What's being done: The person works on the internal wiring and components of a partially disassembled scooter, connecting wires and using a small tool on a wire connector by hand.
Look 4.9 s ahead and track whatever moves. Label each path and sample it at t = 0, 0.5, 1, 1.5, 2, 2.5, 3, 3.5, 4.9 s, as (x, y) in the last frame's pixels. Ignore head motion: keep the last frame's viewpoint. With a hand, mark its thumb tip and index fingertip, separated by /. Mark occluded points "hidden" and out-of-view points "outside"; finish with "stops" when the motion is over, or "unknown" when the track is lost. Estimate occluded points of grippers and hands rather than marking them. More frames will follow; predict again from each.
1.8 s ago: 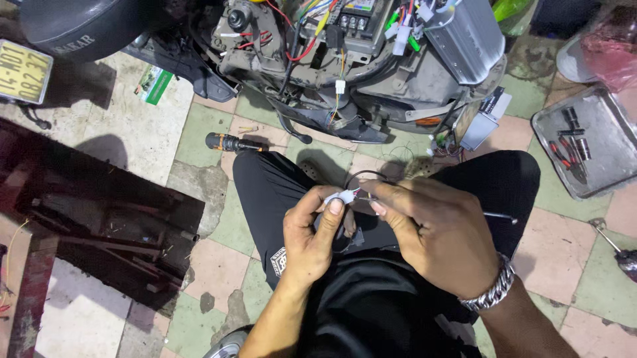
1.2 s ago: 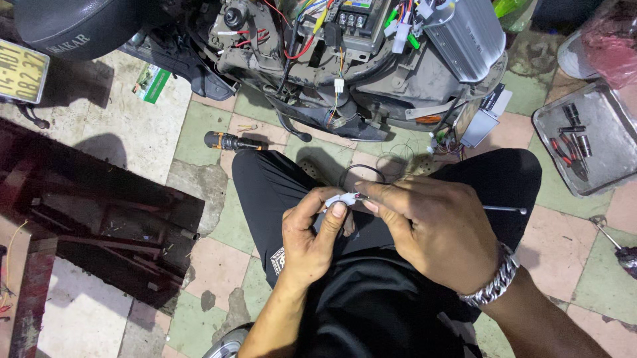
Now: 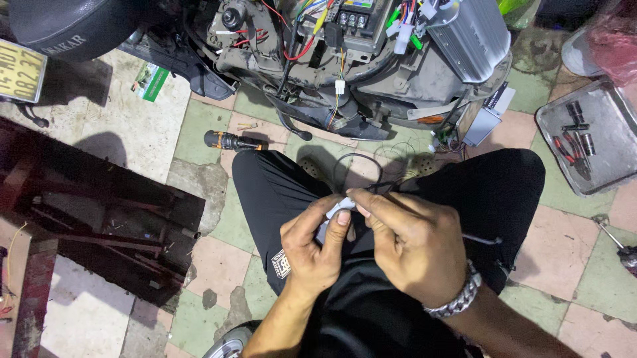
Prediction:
thin metal rod tool with bent end: (475, 239) hidden hidden hidden (485, 227) (485, 232) (485, 237) (495, 209) hidden
left hand: (348, 209)/(346, 199) (341, 210)/(337, 196) (346, 213)/(344, 199) (342, 206)/(350, 197) (341, 201)/(349, 196) (340, 204)/(349, 198) (332, 206)/(351, 209) (342, 209)/(354, 220) (334, 210)/(351, 224)
right hand: (371, 214)/(352, 191) (353, 205)/(345, 187) (382, 187)/(368, 180) (387, 201)/(387, 192) (380, 203)/(375, 190) (376, 215)/(368, 196) (374, 218)/(370, 205) (385, 226)/(375, 205) (376, 201)/(371, 204)

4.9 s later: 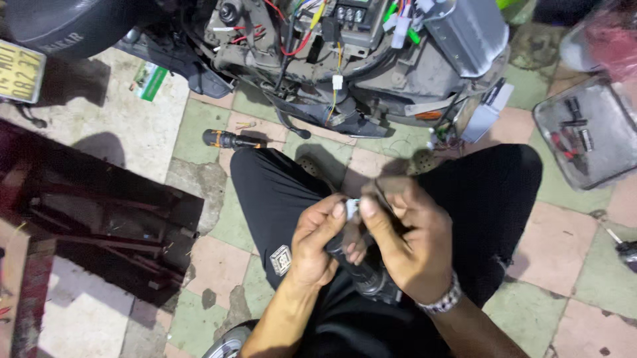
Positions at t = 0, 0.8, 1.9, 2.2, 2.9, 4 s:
white wire connector with black cable and throttle grip: (351, 208) (358, 209) (371, 200) (374, 201) (375, 202) (377, 196)
left hand: (337, 205)/(353, 220) (347, 208)/(361, 222) (377, 204)/(381, 203) (379, 207)/(384, 204) (380, 208)/(385, 208) (383, 203)/(385, 197)
right hand: (380, 197)/(374, 200) (376, 218)/(374, 205) (406, 219)/(406, 190) (410, 219)/(403, 192) (407, 217)/(399, 192) (420, 214)/(410, 182)

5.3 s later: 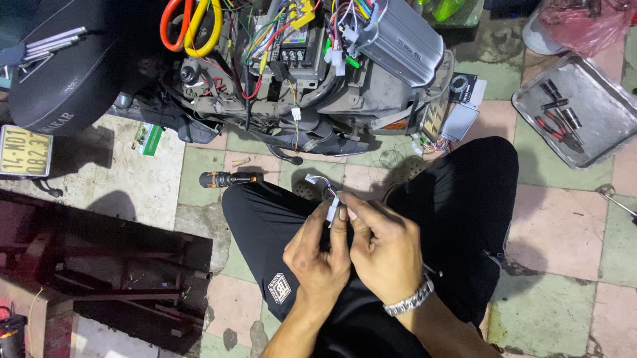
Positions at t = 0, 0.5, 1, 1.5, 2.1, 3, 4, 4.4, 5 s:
white wire connector with black cable and throttle grip: (333, 208) (327, 201) (316, 209) (322, 210) (320, 213) stops
thin metal rod tool with bent end: (430, 270) (418, 249) hidden hidden (459, 240) (463, 229) (457, 222) stops
left hand: (342, 209)/(331, 199) (332, 202)/(325, 193) (315, 211)/(325, 213) (317, 213)/(330, 216) (324, 218)/(329, 210) stops
right hand: (354, 211)/(346, 192) (350, 207)/(338, 181) (387, 188)/(381, 178) (350, 211)/(345, 197) (356, 224)/(348, 209) (357, 221)/(344, 210) (353, 219)/(340, 215) (353, 223)/(338, 221) (350, 221)/(339, 220)

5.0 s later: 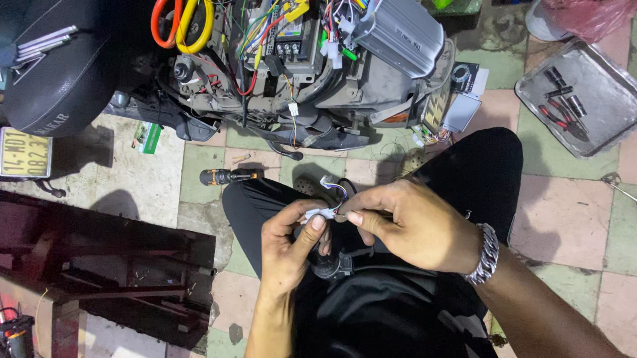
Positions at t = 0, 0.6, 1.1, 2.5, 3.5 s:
thin metal rod tool with bent end: (466, 215) (456, 215) (434, 253) (457, 222) (464, 214)
left hand: (324, 219)/(330, 212) (327, 219)/(326, 209) (323, 208)/(316, 197) (321, 212)/(331, 209) (336, 216)/(336, 213)
right hand: (352, 218)/(341, 218) (350, 216)/(336, 212) (348, 224)/(331, 194) (354, 213)/(350, 205) (367, 223)/(350, 205)

